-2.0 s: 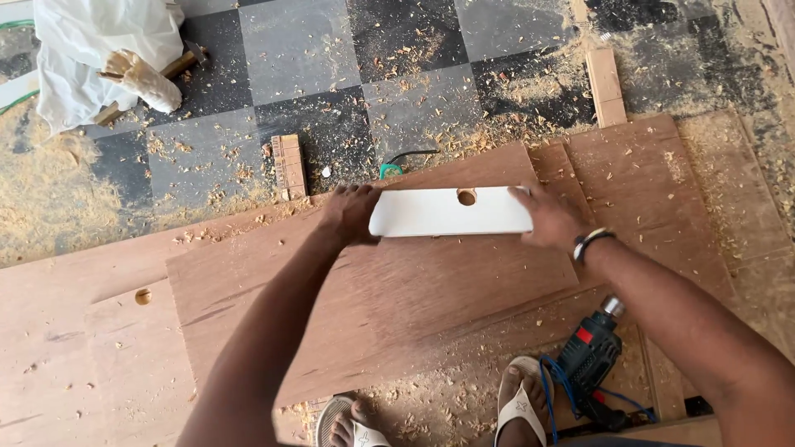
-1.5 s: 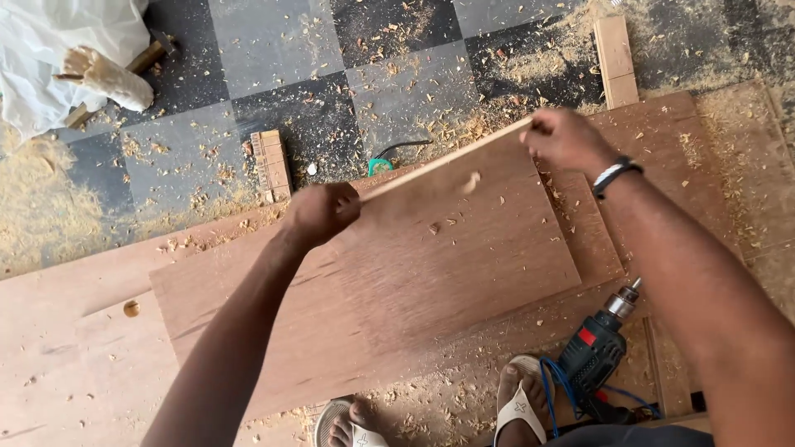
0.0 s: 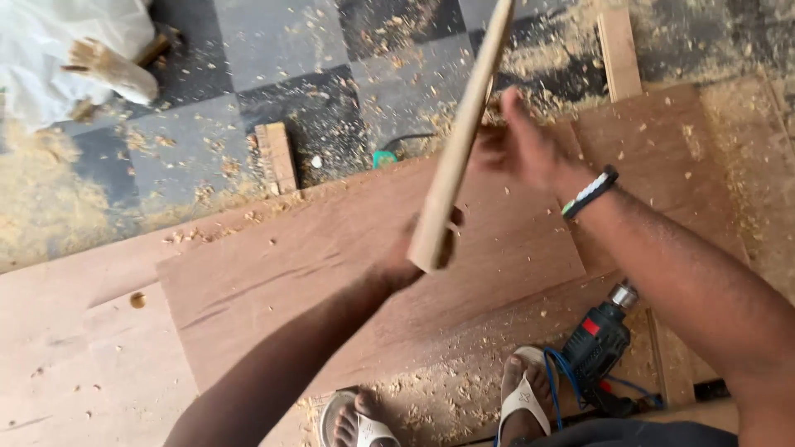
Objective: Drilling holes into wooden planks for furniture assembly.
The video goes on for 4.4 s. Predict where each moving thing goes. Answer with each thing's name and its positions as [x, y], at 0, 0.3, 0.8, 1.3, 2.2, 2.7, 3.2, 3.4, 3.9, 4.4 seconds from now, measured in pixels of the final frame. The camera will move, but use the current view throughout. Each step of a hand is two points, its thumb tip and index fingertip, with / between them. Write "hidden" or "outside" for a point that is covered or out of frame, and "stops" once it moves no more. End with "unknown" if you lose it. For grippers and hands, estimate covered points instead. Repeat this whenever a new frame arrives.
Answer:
short plywood strip with round hole and one white face: [465, 130] [408, 151] [482, 188] [515, 172] [520, 172] [519, 173] [521, 175] [521, 175] [531, 168] [537, 167]
left hand: [451, 219]/[464, 234] [469, 275]/[464, 245] [422, 263]/[396, 195] [442, 231]/[412, 172] [429, 191]/[411, 179] [427, 186]/[417, 178] [428, 186]/[420, 178] [427, 187]/[422, 180] [429, 183]/[425, 175] [434, 179]/[424, 160]
right hand: [514, 97]/[481, 133] [458, 225]/[438, 118] [508, 220]/[480, 151] [544, 202]/[524, 136] [516, 163]/[513, 149] [521, 164]/[519, 149] [522, 164]/[520, 149] [525, 167]/[522, 141] [651, 324]/[661, 319] [583, 359]/[610, 366]

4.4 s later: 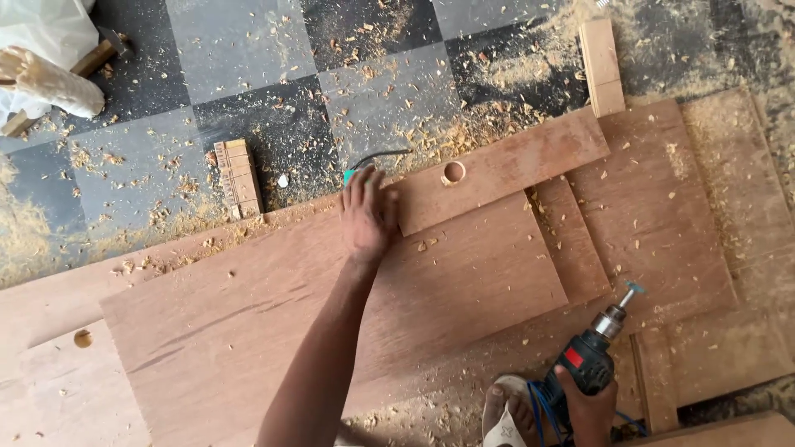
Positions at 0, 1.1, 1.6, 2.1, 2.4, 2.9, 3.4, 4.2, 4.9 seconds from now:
short plywood strip with round hole and one white face: [502, 171] [530, 157] [538, 137] [517, 151] [517, 152] [520, 132] [517, 135] [495, 122] [495, 122]
dark green corded electric drill: [581, 365] [683, 404] [686, 392] [689, 377] [691, 367] [632, 342] [694, 344] [673, 161] [513, 158]
left hand: [390, 188]/[379, 167] [474, 212]/[438, 155] [483, 202]/[446, 148] [473, 217]/[438, 162] [463, 209]/[439, 160] [509, 192]/[479, 134] [505, 183]/[489, 134] [461, 167]/[459, 173] [482, 162]/[490, 182]
right hand: [562, 367]/[591, 371] [659, 411]/[681, 408] unknown

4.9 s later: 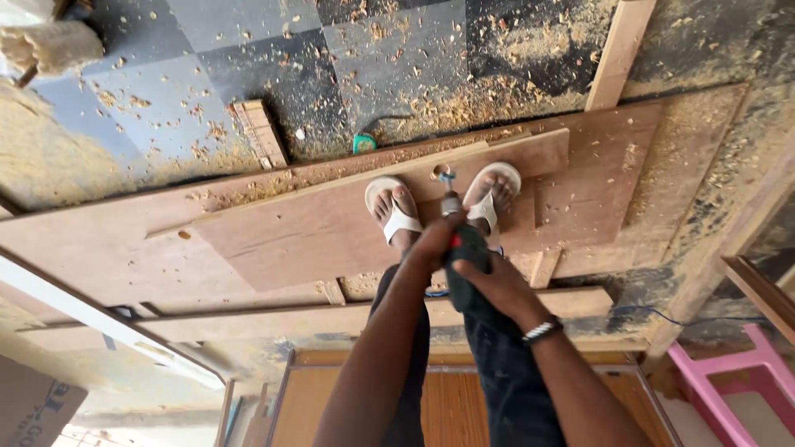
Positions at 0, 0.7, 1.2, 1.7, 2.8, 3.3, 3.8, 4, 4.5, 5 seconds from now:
dark green corded electric drill: [466, 263] [449, 252] [456, 235] [455, 229] [454, 231] [463, 236] [456, 238] [454, 237] [456, 236] [463, 242]
left hand: [457, 203]/[458, 218] [446, 201]/[456, 212] [462, 209]/[465, 217] [467, 209]/[467, 220] [462, 202]/[466, 215] [477, 213]/[464, 223] [465, 219]/[460, 227] [460, 217]/[465, 226] [461, 209]/[468, 218] [471, 219]/[458, 226]
right hand: [459, 271]/[466, 267] [459, 308]/[475, 241] [466, 288]/[484, 221] [457, 276]/[482, 212] [459, 272]/[478, 207] [470, 282]/[489, 218] [465, 282]/[481, 221] [462, 283]/[476, 219] [466, 279]/[474, 211] [472, 289]/[485, 223]

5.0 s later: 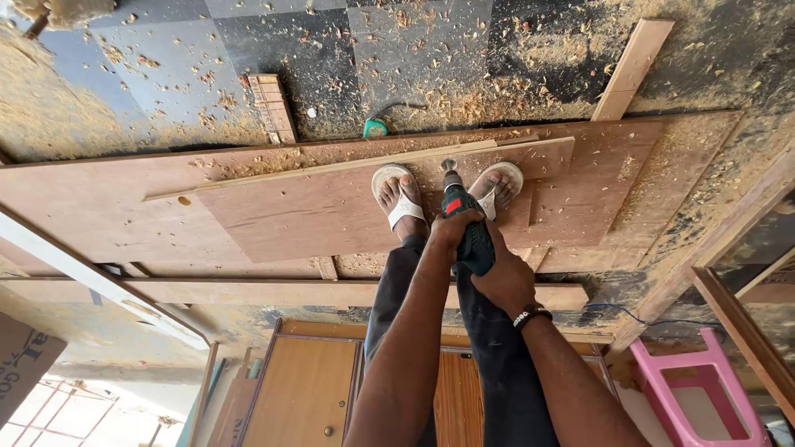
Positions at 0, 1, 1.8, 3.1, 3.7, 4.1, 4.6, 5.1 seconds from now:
dark green corded electric drill: [470, 233] [464, 232] [461, 232] [462, 236] [486, 251] [511, 230] [531, 235] [540, 235]
left hand: [479, 213]/[464, 218] [471, 214]/[464, 218] [466, 207]/[475, 212] [471, 216]/[477, 223] [460, 215]/[464, 222] [436, 193]/[420, 158] [436, 190]/[431, 167] [439, 158]/[437, 152]
right hand: [475, 276]/[492, 218] [473, 276]/[487, 217] [475, 270]/[481, 209] [475, 275]/[484, 217] [482, 304]/[507, 252] [495, 283]/[518, 244] [509, 287]/[532, 252] [516, 288]/[536, 255]

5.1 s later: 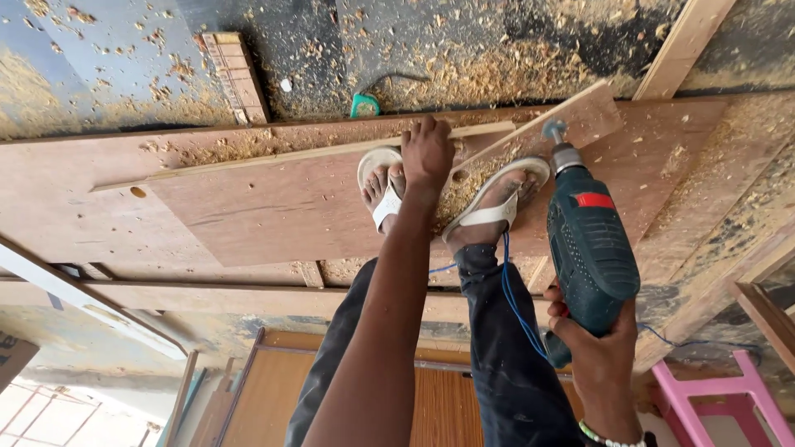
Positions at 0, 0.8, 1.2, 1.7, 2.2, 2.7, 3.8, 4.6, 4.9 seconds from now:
dark green corded electric drill: [589, 243] [475, 263] [478, 251] [470, 248] [475, 233] [477, 230] [484, 232] [553, 243] [639, 253]
left hand: [446, 140]/[444, 133] [463, 180]/[476, 200] [470, 173]/[482, 191] [464, 177]/[475, 190] [484, 181]/[485, 196] [480, 175]/[485, 190] [492, 175]/[492, 191] [445, 197]/[432, 195] [452, 210]/[435, 177]
right hand: [551, 317]/[581, 271] [475, 327]/[504, 262] [472, 309]/[507, 249] [468, 314]/[500, 241] [462, 285]/[508, 223] [468, 286]/[505, 218] [472, 287]/[508, 225] [516, 314]/[550, 270] [581, 317]/[623, 276]

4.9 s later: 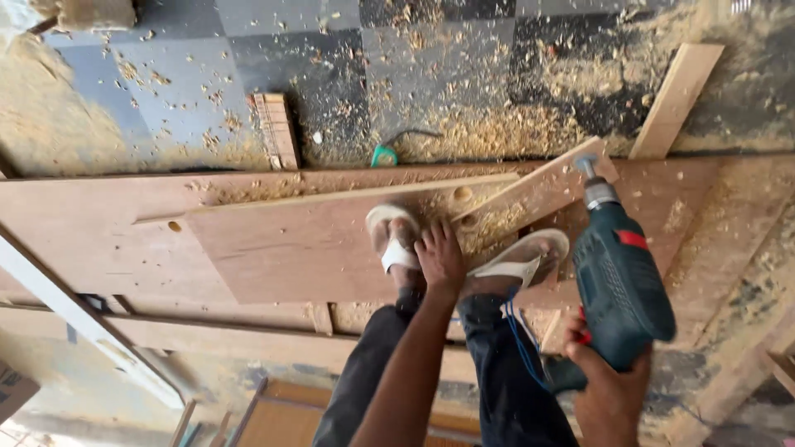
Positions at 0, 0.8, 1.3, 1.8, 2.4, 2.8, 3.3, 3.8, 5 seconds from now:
short plywood strip with round hole and one white face: [527, 199] [506, 208] [397, 222] [260, 224] [263, 228] [263, 228] [285, 224] [280, 237] [280, 233]
dark green corded electric drill: [619, 279] [653, 312] [539, 334] [280, 305] [287, 358] [310, 394] [304, 338] [303, 342] [297, 341]
left hand: [455, 244]/[440, 213] [422, 242]/[418, 212] [326, 267]/[319, 255] [188, 247]/[177, 218] [236, 311]/[230, 297] [234, 305]/[219, 285] [240, 238]/[231, 212] stops
right hand: [567, 339]/[606, 302] [580, 370]/[610, 336] [474, 392]/[499, 368] [263, 376]/[277, 337] [274, 417]/[295, 377] [283, 440]/[309, 403] [273, 391]/[296, 360] [274, 387]/[296, 362] [269, 385]/[290, 359]

